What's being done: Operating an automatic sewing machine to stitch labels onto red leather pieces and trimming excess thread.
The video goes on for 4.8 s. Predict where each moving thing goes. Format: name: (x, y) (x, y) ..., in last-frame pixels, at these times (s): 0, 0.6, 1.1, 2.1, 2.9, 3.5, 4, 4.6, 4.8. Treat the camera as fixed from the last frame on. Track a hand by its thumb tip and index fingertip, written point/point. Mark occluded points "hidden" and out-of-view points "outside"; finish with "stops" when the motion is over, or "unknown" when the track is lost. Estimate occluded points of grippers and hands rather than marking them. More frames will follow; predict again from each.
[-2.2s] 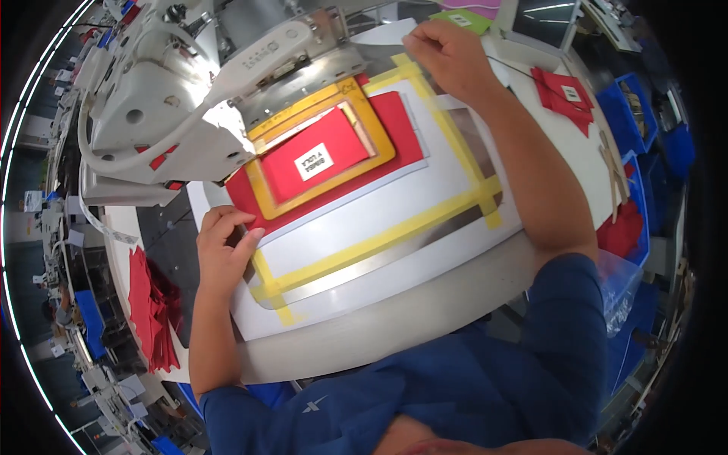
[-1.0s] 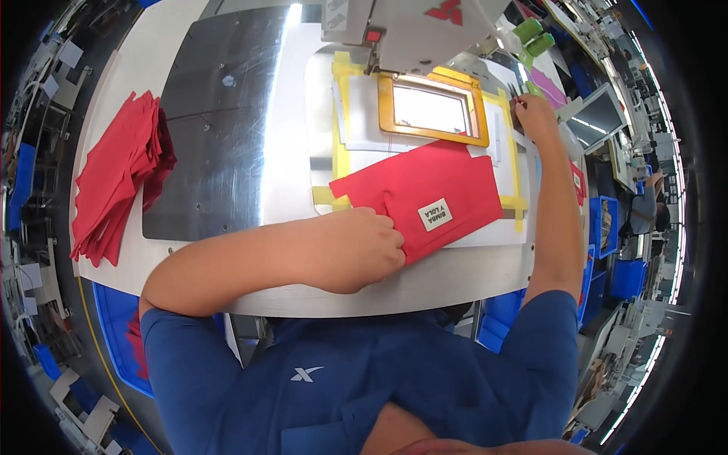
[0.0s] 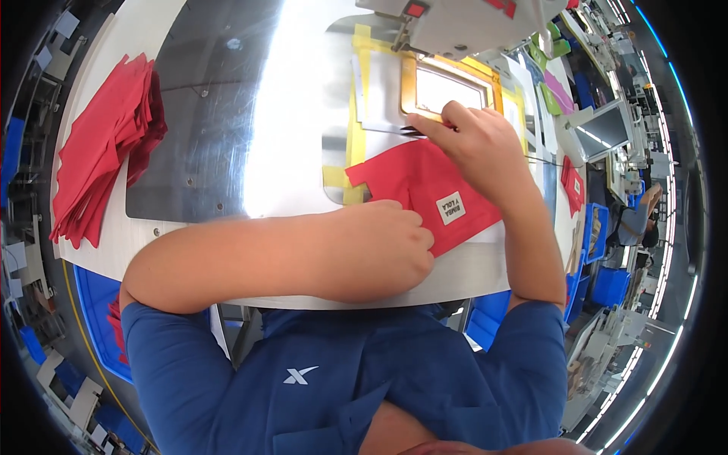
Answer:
red leather piece with white label: (427, 193) (414, 204) (404, 207) (435, 210) (402, 189) (400, 189) (398, 187) stops
black thread snips: (416, 131) (460, 242) (442, 254) (503, 193) (417, 200) (411, 204) (415, 200) (407, 200) (404, 199)
left hand: (389, 270)/(393, 265) (380, 207)/(361, 181) (357, 198)/(347, 180) (419, 194)/(417, 174) (403, 189)/(400, 151) (406, 197)/(404, 155) (401, 197)/(402, 152) (405, 197)/(404, 150) (406, 202)/(409, 156)
right hand: (449, 139)/(417, 121) (446, 252)/(452, 217) (435, 263)/(439, 232) (488, 205)/(490, 192) (429, 218)/(435, 195) (420, 222)/(429, 196) (422, 221)/(429, 198) (420, 220)/(424, 196) (416, 223)/(422, 196)

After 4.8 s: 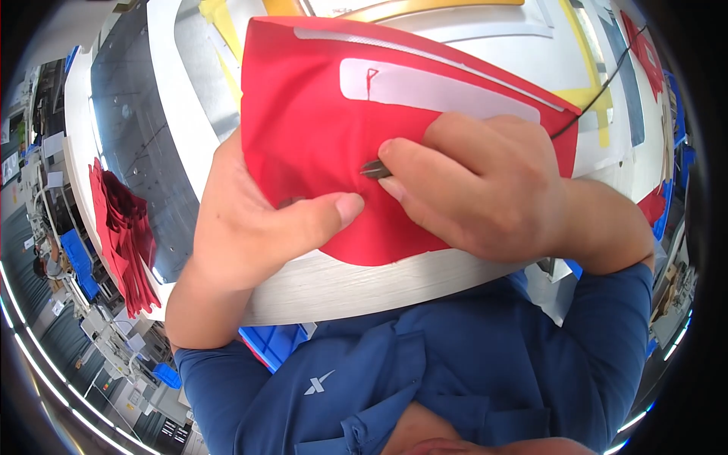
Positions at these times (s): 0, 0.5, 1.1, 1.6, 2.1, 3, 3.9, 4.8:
red leather piece with white label: (381, 131) (385, 143) (371, 134) (374, 138) (369, 137) (363, 152) (359, 156) (360, 165)
black thread snips: (379, 168) (370, 184) (376, 163) (366, 171) (374, 150) (370, 140) (366, 134) (360, 138)
left hand: (354, 198)/(345, 107) (362, 194)/(342, 113) (357, 199)/(347, 115) (359, 187)/(345, 122) (357, 187)/(340, 107) (352, 177)/(336, 103) (346, 173)/(323, 104) (338, 167)/(319, 106)
right hand: (418, 190)/(402, 157) (413, 202)/(395, 174) (413, 183)/(399, 154) (407, 189)/(393, 163) (411, 171)/(399, 141) (406, 157)/(385, 127) (404, 158)/(387, 128) (399, 159)/(382, 129)

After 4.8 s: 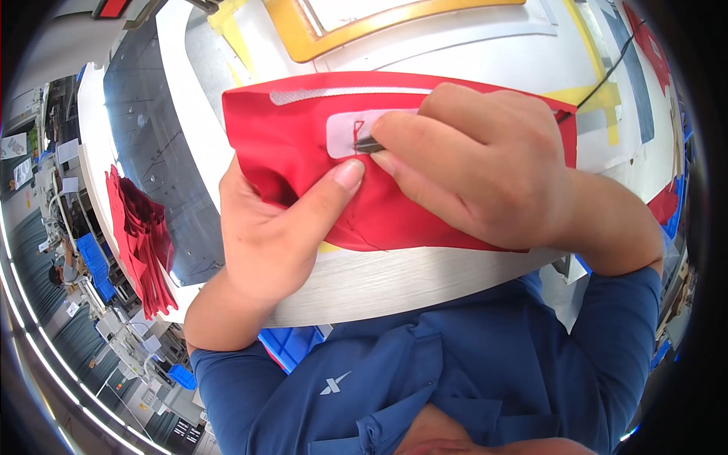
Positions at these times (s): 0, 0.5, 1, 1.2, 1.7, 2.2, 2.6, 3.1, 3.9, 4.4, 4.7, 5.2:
red leather piece with white label: (371, 171) (373, 188) (364, 186) (367, 177) (364, 176) (369, 187) (380, 200) (371, 180) (376, 183) (377, 183) (375, 195) (375, 183)
black thread snips: (371, 144) (365, 159) (363, 160) (376, 154) (376, 147) (363, 158) (368, 166) (373, 149) (381, 152) (375, 155) (366, 162) (376, 148)
left hand: (349, 173)/(329, 114) (352, 180)/(328, 125) (333, 169)/(301, 82) (332, 165)/(305, 84) (329, 164)/(301, 82) (353, 174)/(313, 93) (366, 189)/(326, 105) (348, 175)/(307, 91) (354, 180)/(313, 90) (358, 183)/(312, 92) (360, 190)/(319, 97) (352, 182)/(312, 92)
right hand: (409, 164)/(391, 135) (405, 175)/(387, 149) (403, 175)/(385, 149) (404, 172)/(388, 139) (409, 167)/(393, 132) (406, 176)/(387, 147) (405, 178)/(389, 155) (415, 166)/(397, 136) (424, 166)/(403, 137) (422, 172)/(399, 144) (416, 174)/(395, 149) (418, 167)/(400, 135)

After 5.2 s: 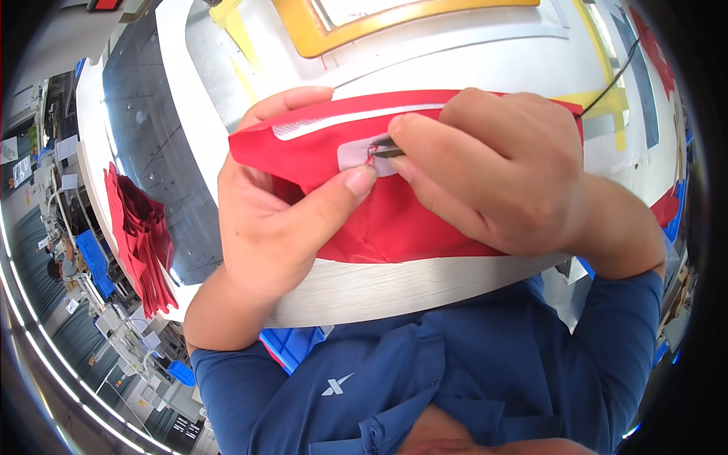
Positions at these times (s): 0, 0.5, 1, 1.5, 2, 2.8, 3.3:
red leather piece with white label: (387, 184) (388, 188) (385, 193) (389, 195) (385, 184) (391, 202) (387, 191)
black thread snips: (389, 148) (380, 152) (376, 159) (379, 155) (385, 150) (375, 163) (381, 158)
left hand: (363, 183)/(322, 88) (369, 172)/(326, 99) (371, 175)/(335, 100) (369, 175)/(329, 97) (360, 168)/(315, 91) (365, 194)/(327, 100) (362, 186)/(318, 96)
right hand: (430, 168)/(415, 135) (431, 169)/(411, 141) (429, 183)/(400, 148) (418, 167)/(397, 143) (427, 171)/(406, 141) (414, 174)/(397, 153) (429, 176)/(408, 150)

